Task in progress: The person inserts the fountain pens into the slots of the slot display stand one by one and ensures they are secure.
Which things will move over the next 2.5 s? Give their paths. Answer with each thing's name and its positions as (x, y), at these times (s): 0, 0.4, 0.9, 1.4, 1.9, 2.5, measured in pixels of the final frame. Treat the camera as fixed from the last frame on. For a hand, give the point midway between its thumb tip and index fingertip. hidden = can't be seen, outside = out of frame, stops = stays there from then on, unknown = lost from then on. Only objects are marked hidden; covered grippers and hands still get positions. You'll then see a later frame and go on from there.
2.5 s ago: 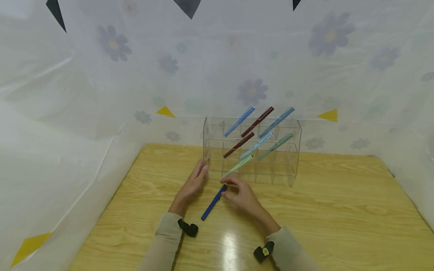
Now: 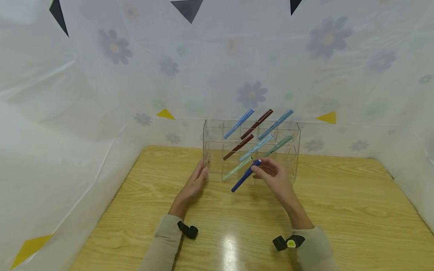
dark blue fountain pen: (246, 175) (258, 168) (265, 161) (260, 164) (254, 167) (254, 168)
right hand: (256, 166) (270, 156) (280, 153) (273, 156) (268, 158) (266, 159)

